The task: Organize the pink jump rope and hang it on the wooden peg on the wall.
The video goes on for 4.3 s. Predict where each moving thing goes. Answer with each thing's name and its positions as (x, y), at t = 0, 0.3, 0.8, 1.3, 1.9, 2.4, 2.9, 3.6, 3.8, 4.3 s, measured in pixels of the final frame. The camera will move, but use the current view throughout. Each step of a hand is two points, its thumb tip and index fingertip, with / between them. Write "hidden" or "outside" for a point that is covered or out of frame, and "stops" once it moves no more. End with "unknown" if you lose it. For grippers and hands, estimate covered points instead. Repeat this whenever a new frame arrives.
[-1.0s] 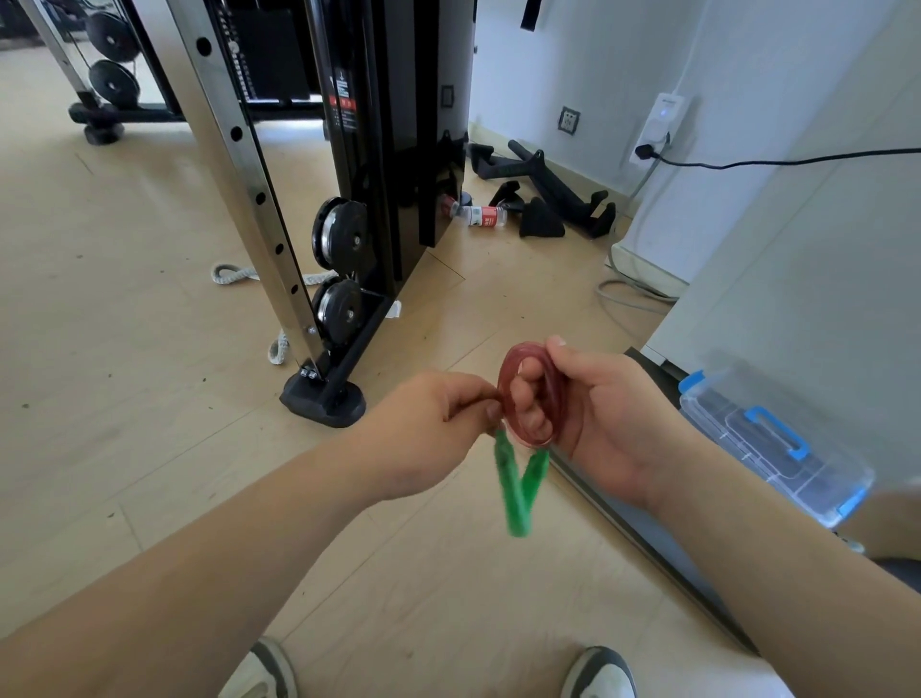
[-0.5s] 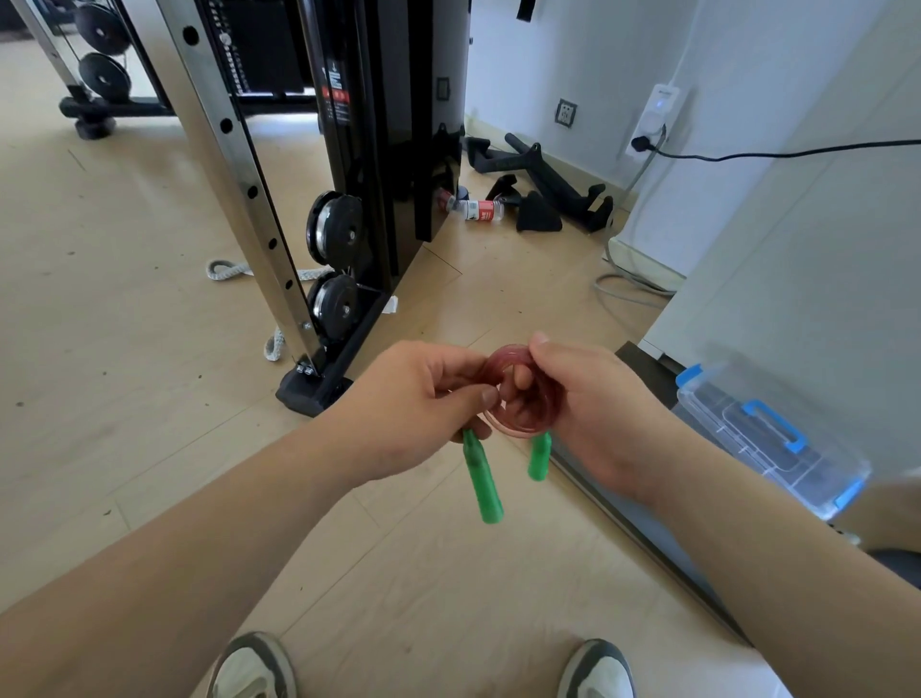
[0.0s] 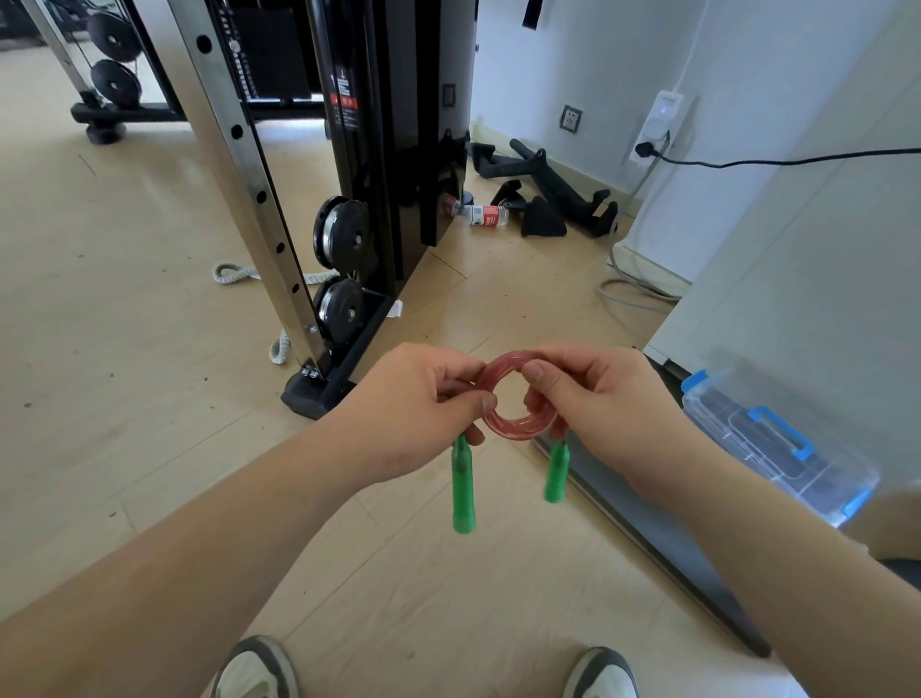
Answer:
pink jump rope with green handles: (517, 407) (536, 404) (511, 421) (516, 414) (515, 408) (509, 411) (469, 408) (506, 424) (512, 415) (509, 391)
left hand: (485, 398)/(505, 387) (488, 405)/(496, 424) (434, 332)/(456, 331) (503, 376)/(513, 401) (461, 443)/(486, 390) (489, 390)/(505, 371) (456, 383)/(478, 367) (490, 409)/(508, 387) (495, 397)/(509, 379) (488, 369)/(499, 348)
right hand: (530, 366)/(507, 365) (547, 354)/(530, 364) (519, 379)/(495, 385) (524, 366)/(501, 370) (524, 367)/(504, 370) (519, 371)/(502, 369) (555, 442)/(541, 451) (554, 355)/(556, 347) (511, 388)/(526, 380) (539, 429)/(505, 393)

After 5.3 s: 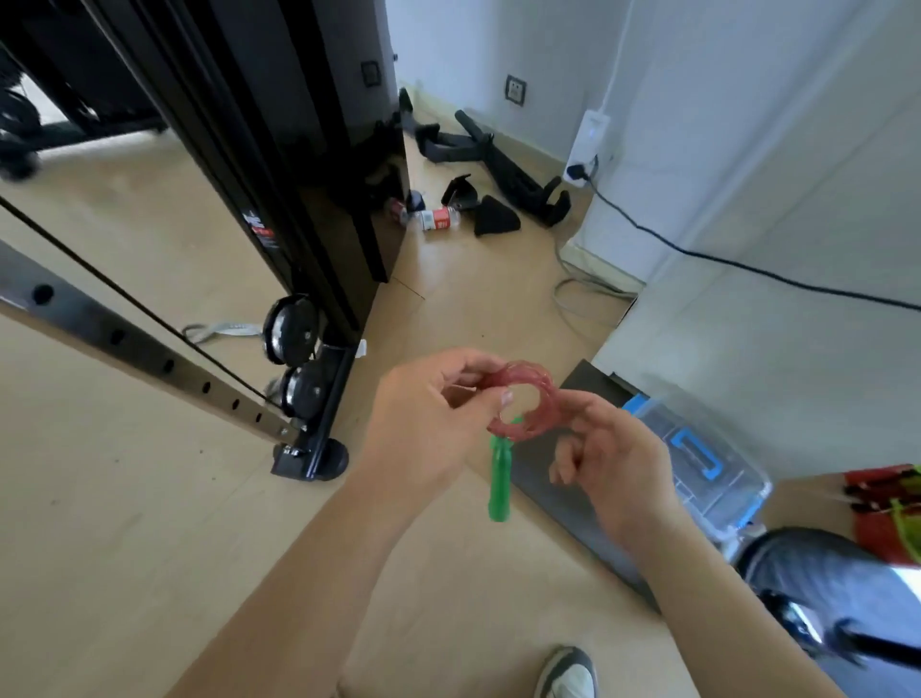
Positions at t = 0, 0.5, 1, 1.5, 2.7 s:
pink jump rope with green handles: (518, 412) hidden hidden hidden outside

